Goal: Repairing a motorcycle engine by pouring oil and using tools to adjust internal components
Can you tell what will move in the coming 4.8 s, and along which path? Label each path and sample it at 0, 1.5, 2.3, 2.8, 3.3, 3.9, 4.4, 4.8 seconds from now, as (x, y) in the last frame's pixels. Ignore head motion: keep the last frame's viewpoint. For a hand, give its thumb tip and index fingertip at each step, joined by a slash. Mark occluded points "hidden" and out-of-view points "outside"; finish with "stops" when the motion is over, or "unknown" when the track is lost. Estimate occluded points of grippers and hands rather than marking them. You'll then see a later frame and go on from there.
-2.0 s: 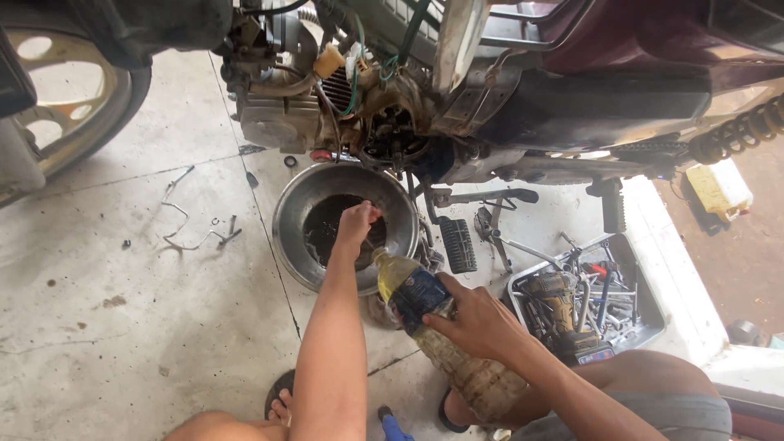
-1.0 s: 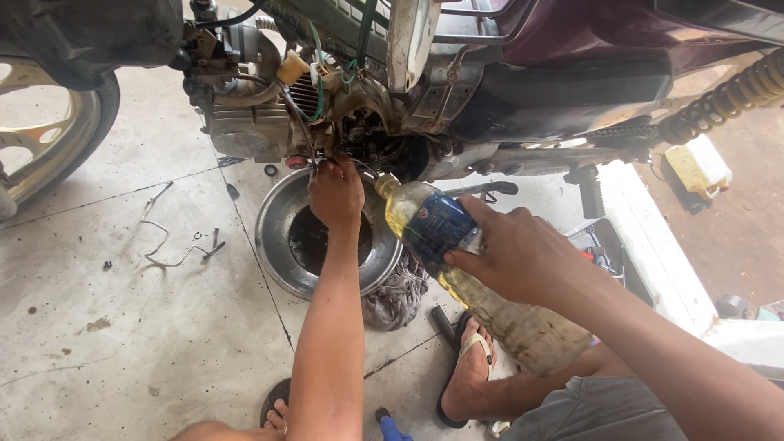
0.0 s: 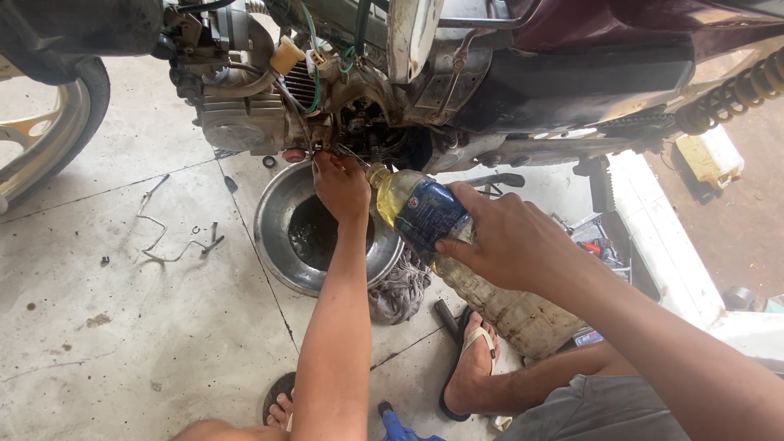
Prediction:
clear plastic bottle with blue label: (480, 263) (467, 255) (464, 252) (464, 254) (465, 255) (466, 249) (467, 255) (465, 256)
left hand: (342, 158)/(340, 162) (349, 163)/(341, 161) (351, 160)/(343, 164) (356, 162)/(343, 164) (354, 160)/(341, 163) (355, 156)/(346, 163) stops
right hand: (437, 244)/(455, 197) (425, 237)/(442, 192) (424, 237)/(441, 191) (425, 235)/(444, 191) (426, 233)/(446, 189) (426, 232)/(445, 189) (429, 239)/(446, 193) (426, 238)/(444, 192)

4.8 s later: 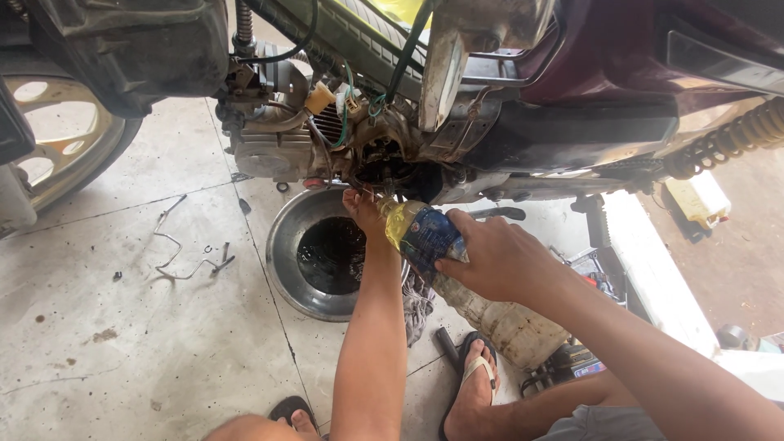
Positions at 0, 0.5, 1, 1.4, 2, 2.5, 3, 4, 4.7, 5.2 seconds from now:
clear plastic bottle with blue label: (472, 282) (483, 281) (502, 286) (510, 301) (512, 303) (420, 339) (374, 366) stops
pale yellow cloth: hidden hidden hidden hidden hidden hidden hidden hidden outside (460, 369)
left hand: (364, 182)/(352, 190) (365, 197)/(358, 205) (383, 169)/(373, 170) (395, 174)/(396, 193) (383, 195)/(389, 198) (350, 191)/(358, 214) (343, 282)/(342, 224) (285, 257)/(304, 227) (494, 288)/(486, 289) (451, 371)/(453, 361)
right hand: (437, 264)/(452, 223) (450, 258)/(467, 215) (465, 267)/(485, 225) (473, 281)/(490, 244) (475, 279)/(494, 243) (419, 350)/(450, 301) (384, 386)/(399, 345) (505, 315)/(499, 297) (536, 433)/outside (461, 361)/(450, 358)

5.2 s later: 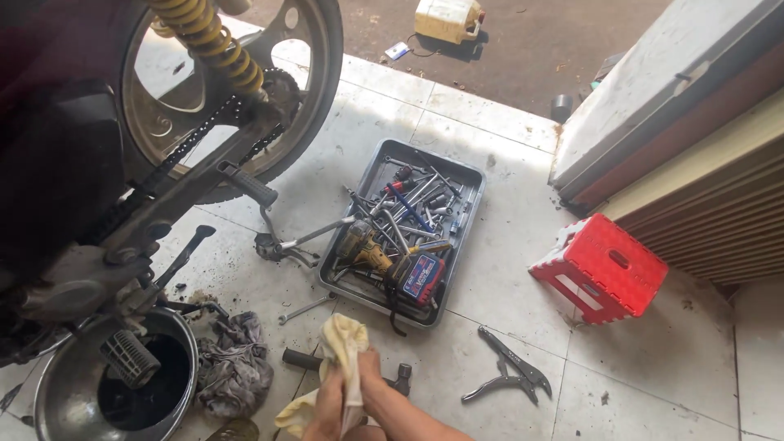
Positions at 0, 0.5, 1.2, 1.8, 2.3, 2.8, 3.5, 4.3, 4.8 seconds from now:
pale yellow cloth: (337, 361) (324, 379) (323, 340) (313, 320) (377, 346) (384, 360) (371, 344) stops
yellow-handled screwdriver: (423, 247) (423, 247) (438, 267) (453, 308) (422, 359) (471, 314) (204, 368) (191, 377) (187, 378)
left hand: (341, 364)/(347, 347) (334, 384)/(342, 361) (300, 380)/(314, 377) (315, 361)/(310, 344) (332, 330)/(331, 318) (379, 372)/(387, 364) (164, 369)/(182, 354) (185, 366)/(196, 352) (184, 362)/(199, 362)
right hand: (346, 345)/(344, 346) (334, 347)/(342, 332) (453, 262)/(447, 257) (485, 331)/(471, 313) (432, 376)/(430, 355) (477, 326)/(468, 304) (224, 384)/(213, 355) (198, 393)/(189, 374) (192, 397)/(185, 380)

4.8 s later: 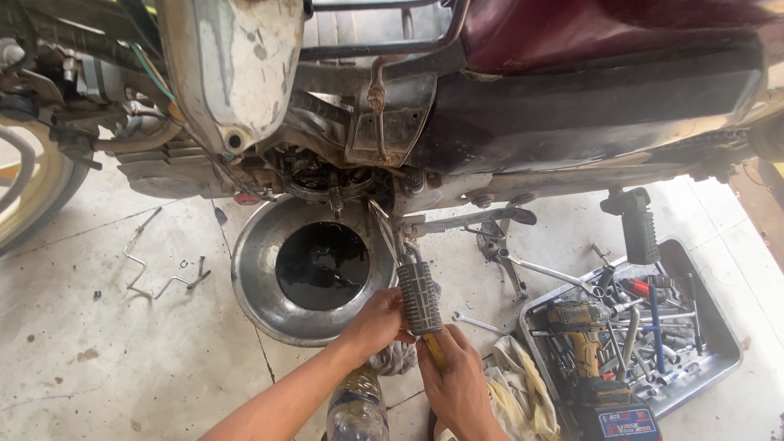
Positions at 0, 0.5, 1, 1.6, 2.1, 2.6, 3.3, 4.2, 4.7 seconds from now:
yellow-handled screwdriver: (425, 331) (427, 326) (424, 325) (421, 334) (417, 307) (418, 301) (433, 323) (432, 329) (427, 325)
left hand: (416, 306)/(426, 316) (427, 331)/(432, 319) (426, 331)/(433, 310) (425, 338)/(432, 320) (424, 306)/(420, 299) (404, 288)/(414, 284) (409, 284)/(423, 277) (439, 323)/(442, 314) (429, 321)/(434, 307)
right hand: (422, 352)/(418, 328) (461, 358)/(473, 336) (475, 368)/(488, 351) (456, 359)/(457, 337) (404, 329)/(420, 337) (420, 312)/(424, 321) (414, 344)/(420, 348) (484, 333)/(492, 312) (487, 324)/(475, 326)

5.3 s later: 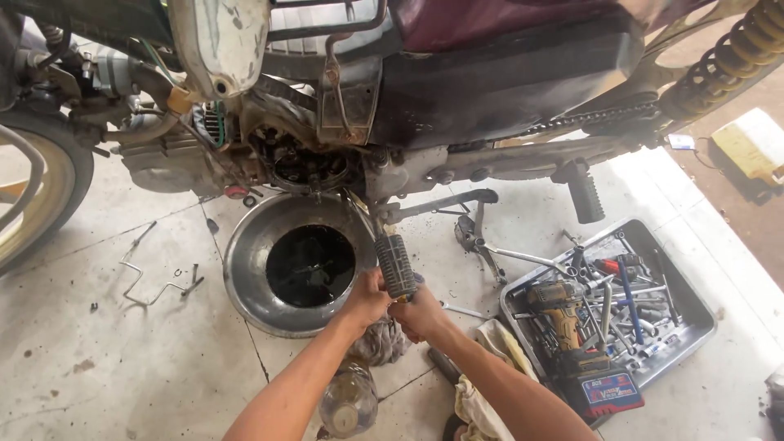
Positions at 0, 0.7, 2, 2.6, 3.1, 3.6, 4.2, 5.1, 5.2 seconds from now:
yellow-handled screwdriver: (398, 298) hidden hidden hidden hidden hidden (432, 344) (291, 288) (291, 292)
left hand: (399, 294)/(404, 286) (388, 279)/(391, 276) (347, 226)/(336, 205) (351, 230)/(340, 208) (352, 227)/(340, 206) (351, 230)/(340, 210) (349, 230)/(334, 219) (273, 319)/(286, 311) (279, 321)/(284, 307)
right hand: (391, 310)/(396, 307) (389, 294)/(388, 295) (393, 275)/(391, 273) (393, 293)/(391, 287) (391, 288)/(383, 285) (393, 273)/(392, 271) (418, 372)/(423, 361) (271, 316)/(274, 304) (278, 299)/(280, 295)

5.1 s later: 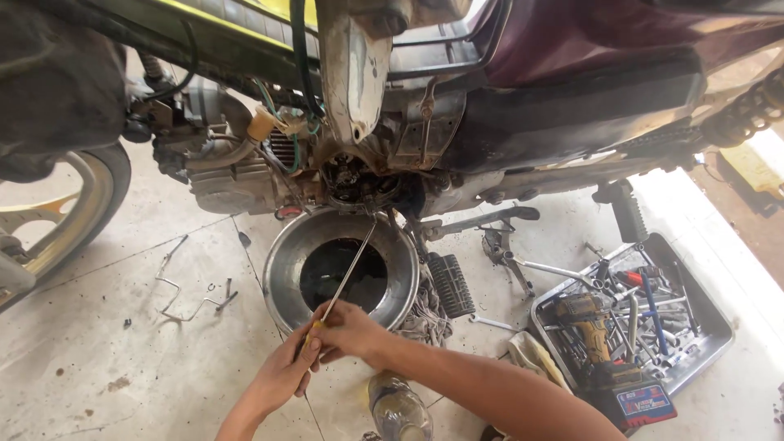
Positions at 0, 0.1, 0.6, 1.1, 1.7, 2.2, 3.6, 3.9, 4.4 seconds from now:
pale yellow cloth: (534, 361) (534, 361) (534, 361) (534, 361) (534, 361) (534, 361) (539, 419) (539, 431) (527, 435)
yellow-handled screwdriver: (331, 306) (330, 311) (333, 305) (338, 304) (317, 303) (308, 303) hidden hidden hidden
left hand: (316, 338)/(322, 329) (321, 340)/(320, 324) (321, 341)/(315, 324) (329, 339)/(326, 326) (248, 337)/(256, 322) (269, 327)/(267, 313) unknown
right hand: (315, 335)/(314, 323) (321, 318)/(320, 314) (325, 310)/(323, 312) (331, 306)/(328, 314) (319, 287)/(316, 307) (314, 281)/(306, 300) (505, 401)/(507, 367) (528, 438)/(520, 410) (556, 348)/(579, 335)

